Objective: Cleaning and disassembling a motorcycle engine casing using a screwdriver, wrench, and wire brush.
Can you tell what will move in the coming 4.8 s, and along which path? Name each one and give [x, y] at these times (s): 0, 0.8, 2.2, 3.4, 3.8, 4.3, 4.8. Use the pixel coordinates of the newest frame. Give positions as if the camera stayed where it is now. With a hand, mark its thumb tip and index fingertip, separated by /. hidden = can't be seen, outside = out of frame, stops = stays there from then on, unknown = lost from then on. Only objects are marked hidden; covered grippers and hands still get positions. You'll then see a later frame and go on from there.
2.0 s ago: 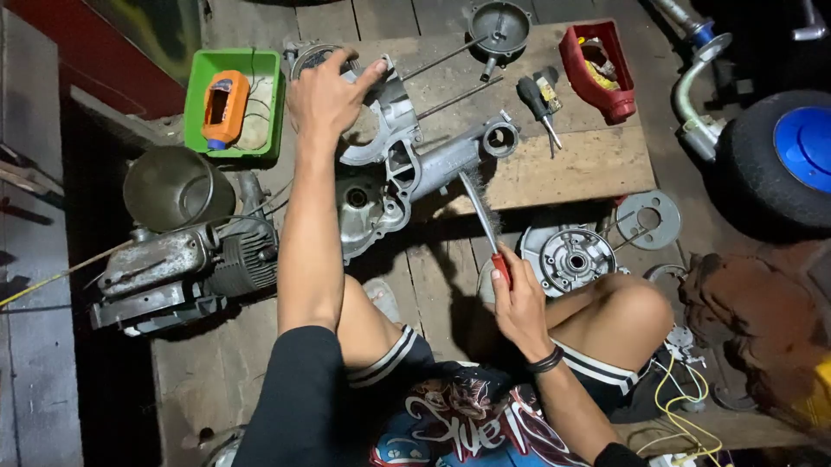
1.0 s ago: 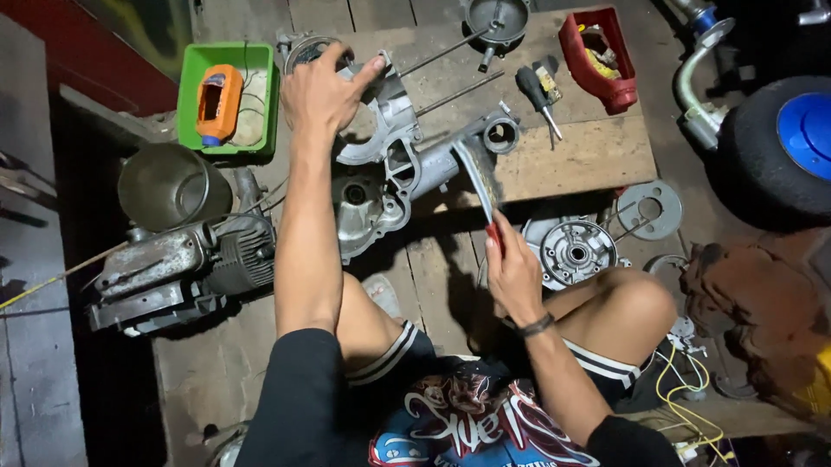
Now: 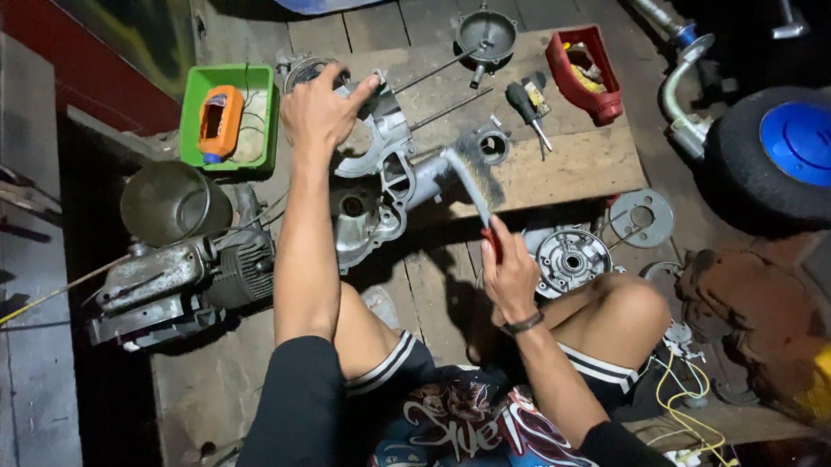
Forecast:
red-handled wire brush: [478, 200] [468, 192] [494, 229] [566, 199] [596, 68] [533, 84] [521, 92]
right hand: [488, 243]/[494, 219] [477, 233]/[484, 211] [503, 273]/[508, 252] [550, 253]/[571, 224] [559, 111]/[570, 98] [507, 135]/[525, 126] [505, 146]/[523, 136]

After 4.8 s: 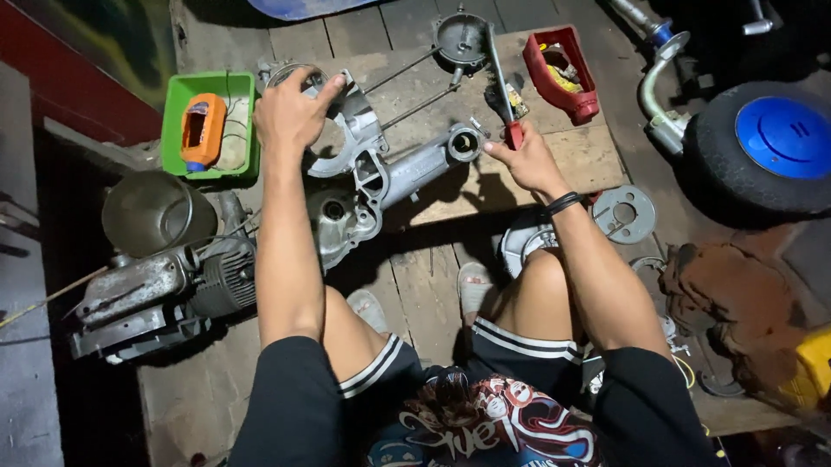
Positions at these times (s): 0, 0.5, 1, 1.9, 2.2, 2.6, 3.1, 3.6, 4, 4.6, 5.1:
silver engine casing: [367, 169] [368, 169] [370, 170] [361, 156] [362, 154] [362, 155] [364, 153] stops
red-handled wire brush: [503, 93] [506, 82] [499, 85] [486, 58] [491, 56] [491, 57] [497, 58] [496, 57] [496, 58] [491, 56] [489, 56]
left hand: [342, 77]/[312, 73] [342, 77]/[315, 74] [341, 82]/[307, 64] [343, 146]/[315, 150] [330, 168]/[303, 168] [316, 169]/[305, 168] [304, 191]/[295, 186] [316, 190]/[316, 182] [343, 190]/[338, 178] [358, 184]/[338, 179] [359, 184]/[340, 178]
right hand: [488, 147]/[506, 137] [485, 139]/[506, 121] [479, 145]/[495, 124] [468, 117]/[494, 104] stops

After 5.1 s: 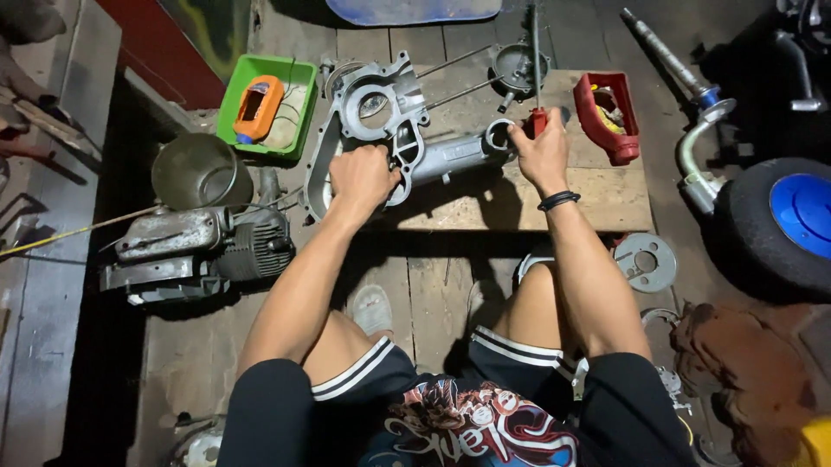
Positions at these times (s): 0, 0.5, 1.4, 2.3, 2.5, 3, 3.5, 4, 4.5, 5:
left hand: [394, 173]/[378, 165] [393, 169]/[381, 161] [390, 178]/[370, 172] [391, 194]/[375, 179] [390, 193]/[374, 179] [394, 192]/[376, 180] [370, 188]/[367, 178] stops

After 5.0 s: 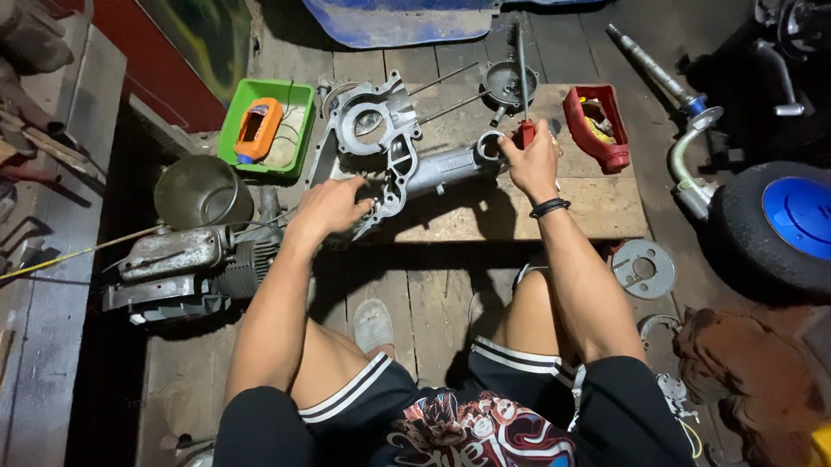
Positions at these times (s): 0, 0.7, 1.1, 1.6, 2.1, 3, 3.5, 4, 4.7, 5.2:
left hand: [364, 204]/[360, 189] [365, 202]/[360, 189] [363, 202]/[359, 188] [380, 182]/[367, 182] [411, 189]/[382, 176] [394, 181]/[374, 190] [356, 189]/[356, 168] [407, 185]/[381, 168] [417, 194]/[384, 162] [407, 186]/[379, 157]
right hand: [499, 141]/[522, 135] [499, 142]/[522, 135] [499, 142]/[522, 135] [500, 140]/[521, 134] [498, 135]/[522, 131] [498, 136]/[523, 132] [499, 136]/[523, 134] [499, 136]/[523, 131] [498, 135]/[522, 133] [510, 125]/[526, 126]

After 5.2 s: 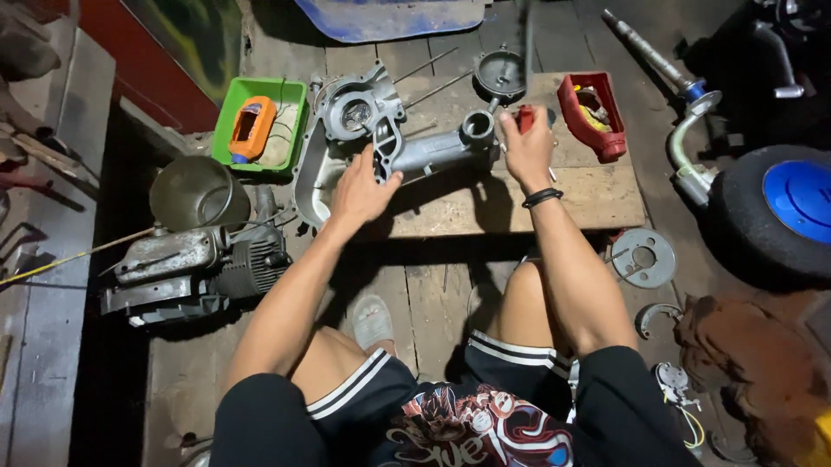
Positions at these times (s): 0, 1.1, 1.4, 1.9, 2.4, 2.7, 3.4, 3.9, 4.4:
silver engine casing: [386, 143] [378, 136] [379, 133] [377, 135] [378, 128] stops
red-handled wire brush: [527, 73] [543, 92] [542, 96] [530, 104] [526, 103] [527, 101] [536, 92] [505, 105] [497, 107]
left hand: [399, 177]/[371, 149] [376, 130]/[354, 122] [372, 127]/[354, 123] [370, 125]/[357, 129] [373, 107]/[343, 100] [366, 107]/[342, 96] [358, 103]/[345, 98] [355, 102]/[346, 97] [347, 110]/[339, 104]
right hand: [502, 113]/[519, 114] [525, 128]/[537, 135] [524, 132]/[537, 137] [516, 137]/[530, 140] [515, 133]/[525, 137] [517, 130]/[525, 137] [523, 128]/[521, 144] [501, 137]/[504, 143] [497, 143]/[509, 140]

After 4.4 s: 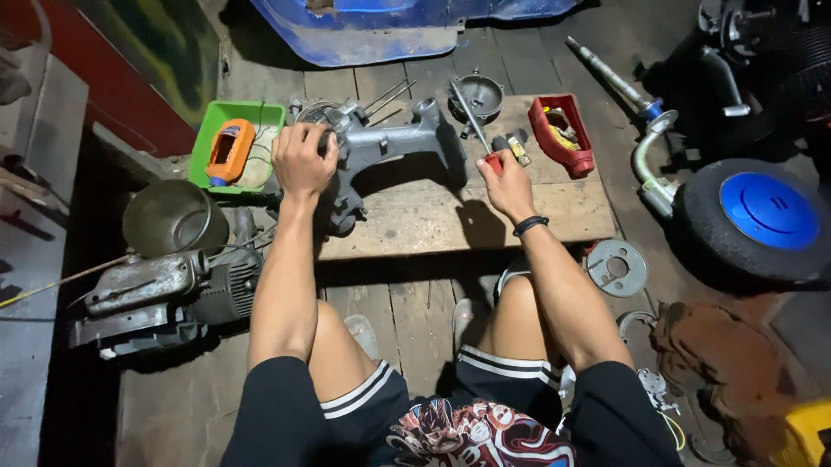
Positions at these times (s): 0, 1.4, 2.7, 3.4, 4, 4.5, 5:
red-handled wire brush: [476, 130] [479, 133] [489, 132] [469, 147] [447, 147] [415, 163] [404, 163]
left hand: [332, 134]/[324, 129] [331, 139]/[320, 134] [325, 142]/[307, 141] [321, 149]/[304, 146] [321, 147]/[308, 160] [320, 146]/[311, 156] [322, 146]/[315, 153]
right hand: [478, 163]/[489, 160] [481, 166]/[494, 165] [499, 154]/[503, 148] [481, 158]/[504, 171] [454, 149]/[481, 149] [420, 167]/[447, 158] [408, 167]/[436, 157]

